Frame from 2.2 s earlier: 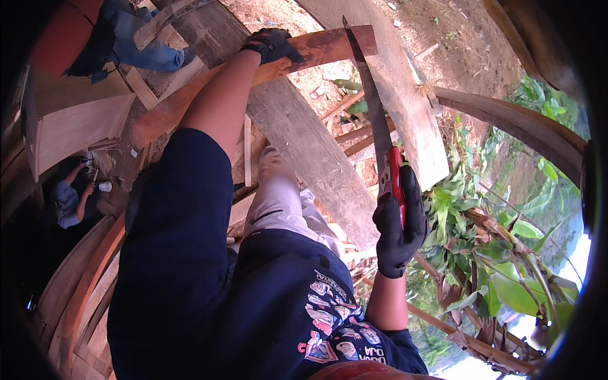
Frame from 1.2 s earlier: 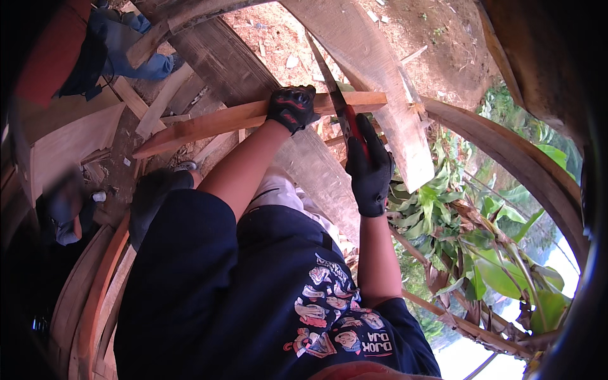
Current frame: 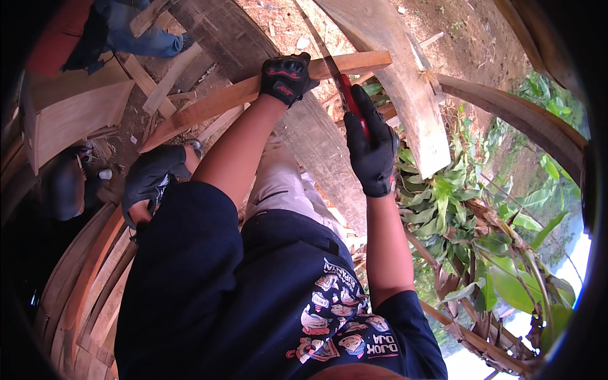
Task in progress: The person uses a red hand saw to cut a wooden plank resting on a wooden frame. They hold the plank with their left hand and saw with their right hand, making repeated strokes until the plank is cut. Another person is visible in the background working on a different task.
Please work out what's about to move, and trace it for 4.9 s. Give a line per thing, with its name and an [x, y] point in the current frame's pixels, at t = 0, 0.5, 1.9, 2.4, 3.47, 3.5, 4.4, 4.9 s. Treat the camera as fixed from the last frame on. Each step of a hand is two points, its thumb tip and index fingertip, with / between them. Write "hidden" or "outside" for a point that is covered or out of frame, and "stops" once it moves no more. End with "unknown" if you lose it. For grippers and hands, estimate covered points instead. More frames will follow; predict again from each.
red-handled hand saw: [343, 84] [343, 92] [363, 179] [371, 100] [337, 68] [339, 71] [391, 184] [335, 51]
curved reddish-brown wooden plank: [250, 90] [248, 89] [240, 80] [238, 80] [243, 84] stops
left hand: [320, 83]/[304, 65] [317, 76]/[304, 58] [317, 75]/[298, 48] [315, 76]/[300, 45] [317, 75]/[301, 50] stops
right hand: [348, 117]/[358, 91] [350, 128]/[356, 102] [369, 211]/[373, 191] [379, 141]/[388, 115] [347, 91]/[350, 70] [349, 93]/[351, 72] [391, 230]/[407, 206] [340, 73]/[350, 50]

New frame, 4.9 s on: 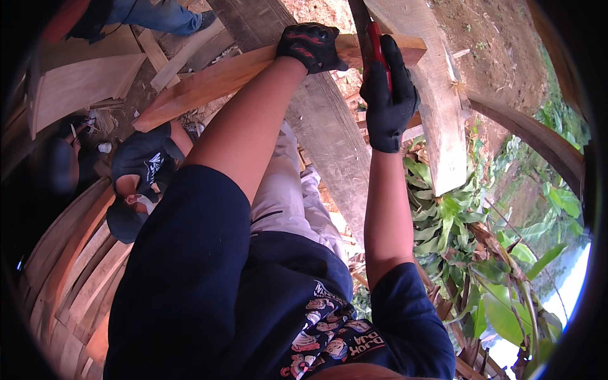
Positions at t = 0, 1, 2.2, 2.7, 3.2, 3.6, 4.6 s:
red-handled hand saw: [371, 38] [373, 144] [390, 84] [354, 22] [354, 26] [366, 71] [364, 92]
curved reddish-brown wooden plank: [261, 62] [258, 51] [261, 56] [264, 55] [264, 55] [266, 52] [263, 49]
left hand: [343, 64]/[331, 39] [339, 63]/[323, 30] [319, 15]/[299, 29] [320, 13]/[312, 27] [317, 14]/[311, 23] [318, 12]/[306, 20] [318, 8]/[304, 18]
right hand: [374, 64]/[387, 40] [371, 182]/[382, 158] [384, 137]/[410, 101] [358, 56]/[373, 35] [357, 56]/[370, 35] [363, 106]/[378, 84] [359, 127]/[373, 106]

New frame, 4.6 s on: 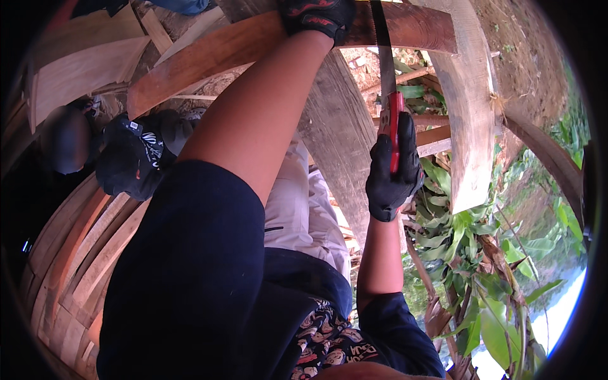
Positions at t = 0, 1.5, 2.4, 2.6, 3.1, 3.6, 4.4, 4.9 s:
red-handled hand saw: [390, 97] [386, 91] [386, 94] [392, 93] [389, 99] [392, 8] [383, 8] [388, 45]
left hand: outside outside/[324, 6] outside/[321, 0] outside/[321, 1] outside/[322, 3] [336, 1]/[324, 6] outside/[323, 4] outside/[329, 3]
right hand: [381, 140]/[400, 116] [376, 134]/[396, 112] [375, 136]/[394, 115] [381, 136]/[403, 113] [380, 147]/[401, 124] [400, 45]/[415, 23] [384, 44]/[399, 19] [386, 86]/[405, 61]

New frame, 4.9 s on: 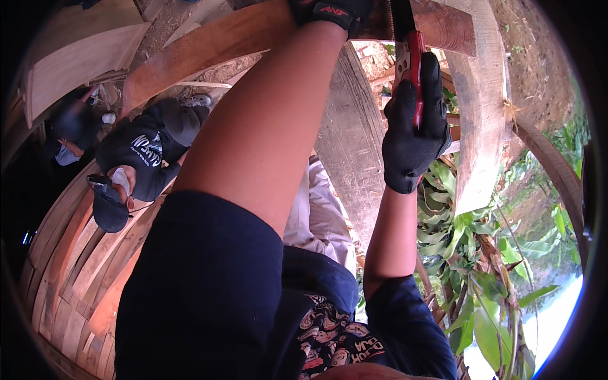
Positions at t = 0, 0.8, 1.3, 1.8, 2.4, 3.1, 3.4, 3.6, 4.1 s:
red-handled hand saw: [408, 43] [411, 50] [410, 63] [404, 129] [408, 86] [407, 58] [396, 149] [406, 82] [398, 150]
right hand: [402, 86]/[424, 62] [408, 92]/[428, 69] [407, 109]/[427, 85] [396, 173]/[414, 151] [398, 130]/[422, 107] [398, 107]/[420, 79] [384, 188]/[404, 166] [394, 131]/[419, 108] [387, 187]/[404, 167]

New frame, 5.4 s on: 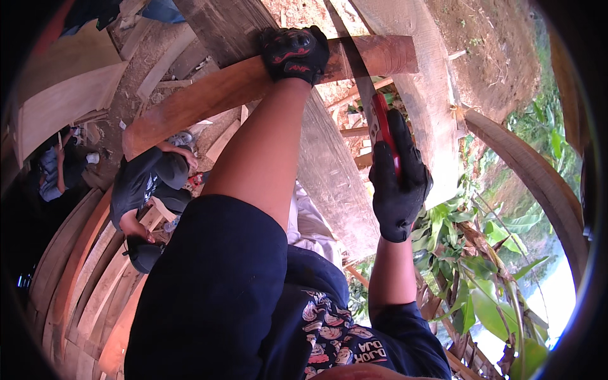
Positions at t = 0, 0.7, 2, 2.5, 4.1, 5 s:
red-handled hand saw: [374, 103] [381, 125] [376, 88] [375, 141] [370, 147] [365, 119]
curved reddish-brown wooden plank: [254, 79] [253, 86] [254, 86] [255, 85] [249, 67] [288, 52]
left hand: [311, 30]/[301, 42] [313, 32]/[302, 49] [313, 36]/[305, 49] [314, 33]/[304, 47] [304, 32]/[292, 35] [292, 26]/[281, 27]
right hand: [381, 154]/[394, 123] [388, 180]/[403, 140] [379, 145]/[397, 100] [371, 189]/[391, 156] [366, 182]/[376, 161] [367, 166]/[378, 140]

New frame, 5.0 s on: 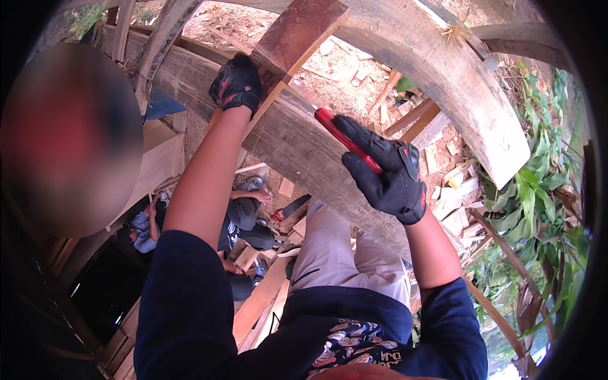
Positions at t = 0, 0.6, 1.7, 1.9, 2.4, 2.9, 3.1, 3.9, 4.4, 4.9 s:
red-handled hand saw: [320, 114] [294, 99] [274, 78] [339, 144] [315, 122] [279, 74] [347, 154] [282, 86] [318, 126] [356, 166]
curved reddish-brown wooden plank: [263, 84] [258, 89] [229, 124] [226, 127] [267, 96] [270, 90] [270, 92] [228, 119] [277, 89] [235, 127]
left hand: [246, 62]/[245, 67] [243, 67]/[241, 70] [264, 66]/[259, 73] [258, 68]/[252, 74] [272, 68]/[257, 71] [267, 74]/[255, 72] [259, 73]/[248, 75] [266, 66]/[258, 71] [255, 66]/[254, 73] [253, 61]/[258, 77]
right hand: [356, 166]/[348, 130] [322, 150]/[316, 111] [314, 137]/[306, 97] [352, 181]/[349, 145] [340, 166]/[334, 130] [306, 128]/[302, 83] [362, 199]/[356, 158] [314, 144]/[304, 100] [340, 175]/[335, 129] [368, 205]/[370, 163]

